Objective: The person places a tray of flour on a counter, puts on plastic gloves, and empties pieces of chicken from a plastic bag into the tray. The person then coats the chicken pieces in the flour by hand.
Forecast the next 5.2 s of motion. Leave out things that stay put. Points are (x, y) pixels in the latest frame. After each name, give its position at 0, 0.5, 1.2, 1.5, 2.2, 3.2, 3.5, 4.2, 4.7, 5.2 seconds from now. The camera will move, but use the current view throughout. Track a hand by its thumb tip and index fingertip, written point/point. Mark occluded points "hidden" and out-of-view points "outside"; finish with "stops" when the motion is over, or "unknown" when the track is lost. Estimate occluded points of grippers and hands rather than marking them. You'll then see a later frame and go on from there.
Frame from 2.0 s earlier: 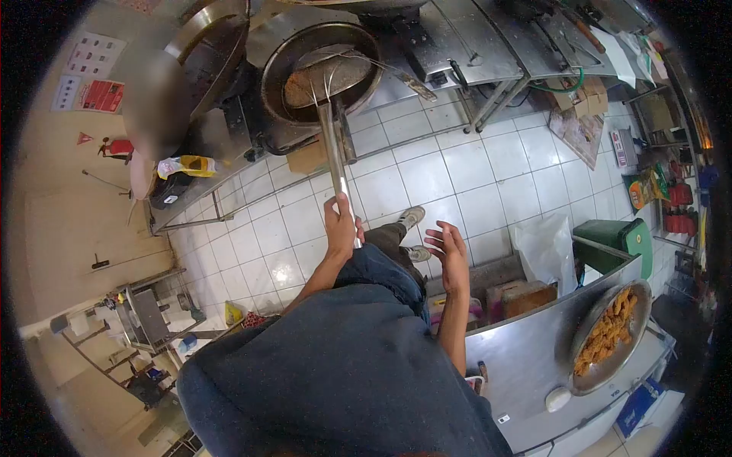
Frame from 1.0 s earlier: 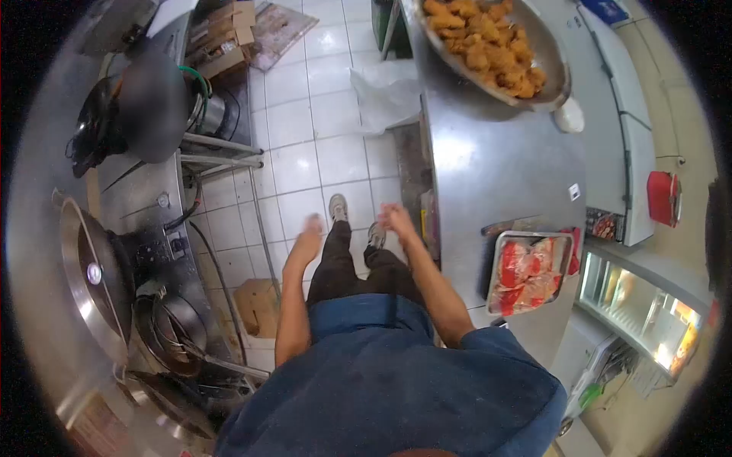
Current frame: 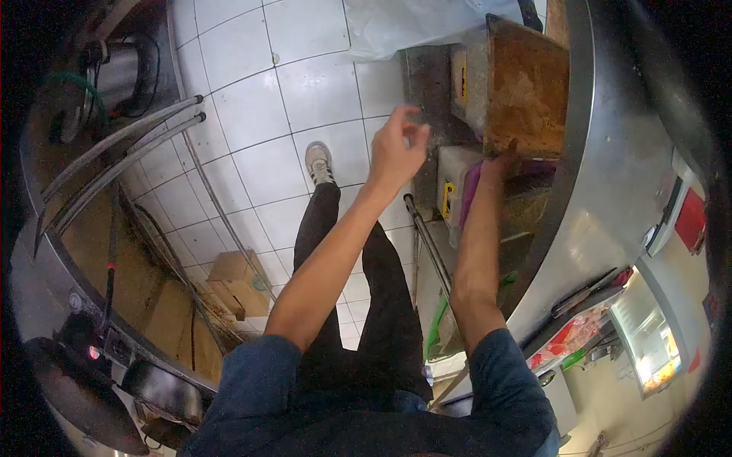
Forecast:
large tray of orange flour: (526, 91) (487, 128) (356, 377) outside outside outside stops
left hand: (429, 131)/(417, 112) (432, 114)/(411, 91) (289, 404)/(255, 398) outside outside outside outside outside outside outside/(444, 453)
right hand: (517, 139)/(515, 139) (479, 198)/(487, 192) (408, 351)/(404, 343) (433, 447)/(432, 440) outside outside outside/(354, 451) (412, 454)/(413, 450) (379, 454)/(379, 452) outside/(354, 456)

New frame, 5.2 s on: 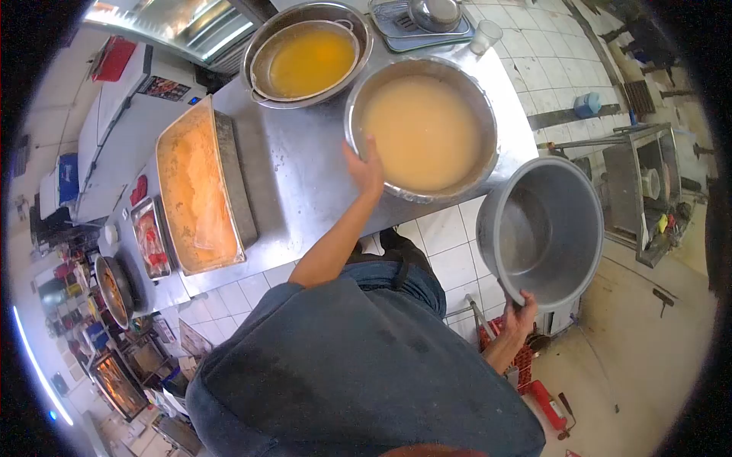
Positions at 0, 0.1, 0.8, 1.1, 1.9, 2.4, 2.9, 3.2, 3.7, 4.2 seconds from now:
empty gray pot: (542, 233) (536, 238) (494, 241) (472, 248) (240, 261) (117, 226) (103, 242) (116, 248) stops
steel bowl of beige liquid: (421, 129) (429, 124) (453, 102) stops
left hand: (371, 136)/(346, 139) (380, 128)/(355, 132) (276, 103)/(295, 98) (275, 103)/(295, 94) (254, 299)/(264, 295) (258, 334)/(266, 330) (204, 353)/(214, 347) (214, 349)/(224, 346) (208, 349)/(218, 349) (104, 364)/(108, 351)
right hand: (526, 290)/(522, 287) (520, 295)/(516, 291) (484, 310)/(484, 304) (464, 316)/(465, 308) (335, 334)/(347, 302) (159, 253)/(163, 240) (115, 244)/(118, 244) (120, 254)/(126, 252) (122, 289)/(131, 274) (119, 413)/(114, 409)

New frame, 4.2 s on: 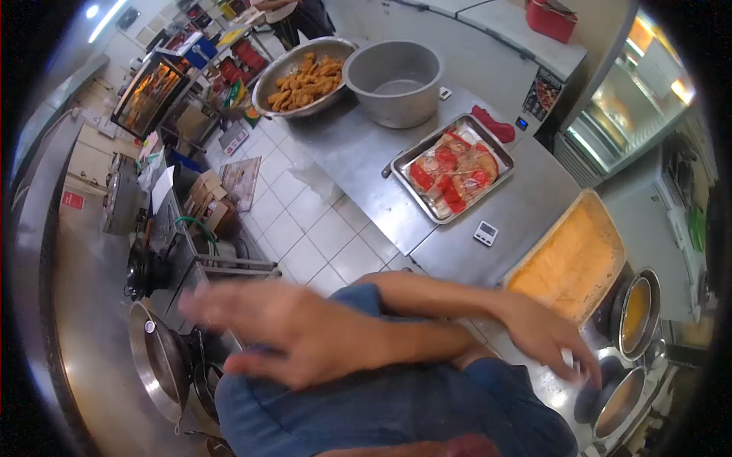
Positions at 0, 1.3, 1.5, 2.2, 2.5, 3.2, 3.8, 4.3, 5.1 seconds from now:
left hand: (575, 389)/(589, 384) (418, 201)/(412, 201) (427, 202)/(429, 204) (549, 303)/(555, 295) (567, 318)/(582, 306) (582, 323)/(585, 315) (568, 301)/(577, 304) (578, 287)/(576, 276) (590, 268)/(579, 244)
right hand: (234, 360)/(202, 308) (451, 345)/(461, 340) (444, 349)/(454, 346) (502, 408)/(524, 401) (574, 354)/(596, 348) (595, 305)/(597, 301) (567, 334)/(568, 329) (563, 318)/(561, 317) (574, 319)/(578, 311)

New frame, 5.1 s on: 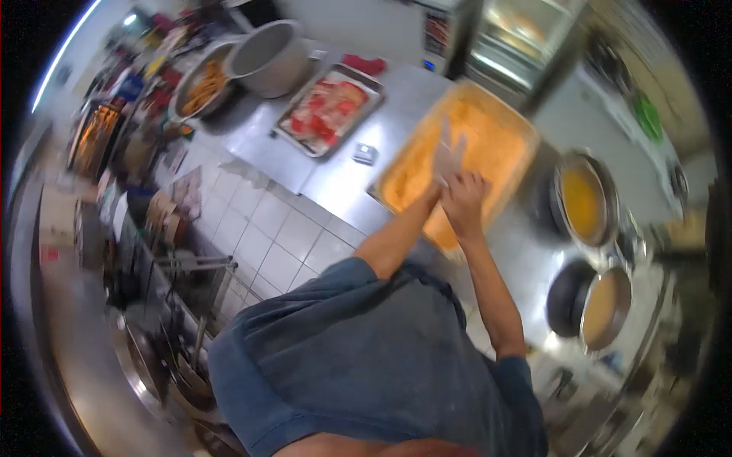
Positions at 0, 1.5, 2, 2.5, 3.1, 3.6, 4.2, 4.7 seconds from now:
left hand: (457, 137)/(438, 120) (412, 99)/(429, 86) (418, 103)/(442, 88) (442, 199)/(453, 193) (455, 191)/(453, 188) (451, 176)/(446, 166) (449, 169)/(445, 166) (473, 167)/(469, 163)
right hand: (447, 188)/(445, 176) (452, 191)/(464, 186) (433, 193)/(432, 192) (482, 268)/(484, 267) (466, 225)/(478, 226) (467, 181)/(478, 170) (477, 194)/(485, 177) (465, 197)/(462, 194)

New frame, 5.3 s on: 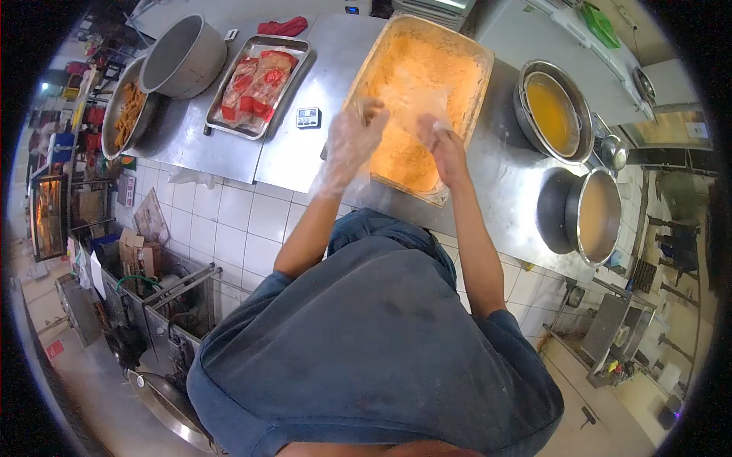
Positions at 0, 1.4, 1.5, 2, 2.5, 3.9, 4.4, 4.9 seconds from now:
left hand: (387, 114)/(378, 110) (415, 142)/(412, 137) (413, 149)/(411, 140) (421, 158)/(417, 155) (414, 152)/(410, 149) (404, 165)/(400, 155) (406, 150)/(402, 140) (393, 164)/(392, 160)
right hand: (438, 123)/(429, 113) (436, 120)/(413, 113) (434, 121)/(413, 114) (447, 116)/(421, 111) (450, 110)/(431, 104) (435, 97)/(454, 81) (455, 82)/(455, 75) (430, 79)/(432, 65)

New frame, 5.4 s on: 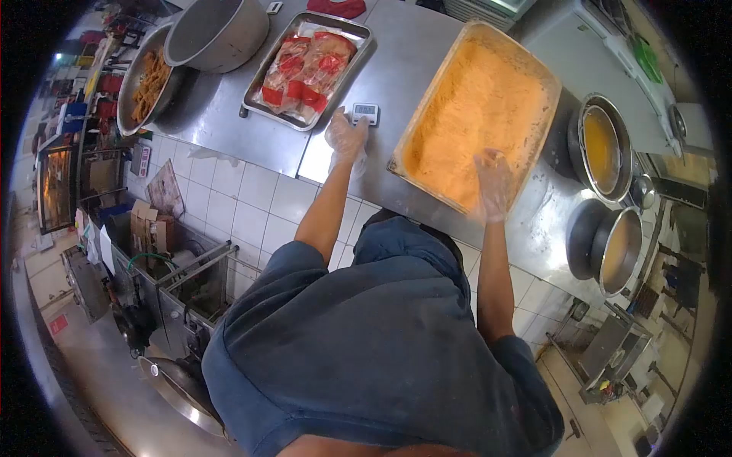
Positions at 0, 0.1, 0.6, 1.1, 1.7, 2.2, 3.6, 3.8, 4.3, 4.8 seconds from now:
large tray of orange flour: (478, 118) (478, 118) (478, 118) (478, 118) (478, 118) (478, 118) (482, 127) (478, 120) (452, 97) (452, 97)
steel bowl with sieve and yellow liquid: (602, 149) (602, 149) (602, 149) (602, 149) (602, 149) (602, 149) (602, 149) (602, 149) (612, 119) (606, 129)
steel tray with bagged chicken: (307, 71) (307, 71) (307, 71) (307, 71) (307, 71) (307, 71) (310, 72) (319, 75) (324, 68) (320, 66)
small white digital timer: (365, 114) (365, 114) (365, 114) (365, 114) (366, 114) (361, 119) (264, 132) stops
left hand: (366, 119)/(342, 109) (364, 120)/(346, 113) (360, 119)/(352, 114) (361, 117)/(352, 116) (365, 115)/(354, 115) (374, 129)/(351, 119) (301, 124)/(290, 118) (312, 133)/(293, 129) (320, 137)/(297, 136) (320, 138)/(299, 132)
right hand: (477, 154)/(489, 150) (476, 164)/(487, 157) (468, 175)/(479, 168) (467, 174)/(478, 168) (469, 175)/(478, 169) (471, 176)/(481, 171) (517, 188)/(526, 187) (516, 185)/(527, 186) (627, 170)/(611, 164) (611, 179)/(610, 174)

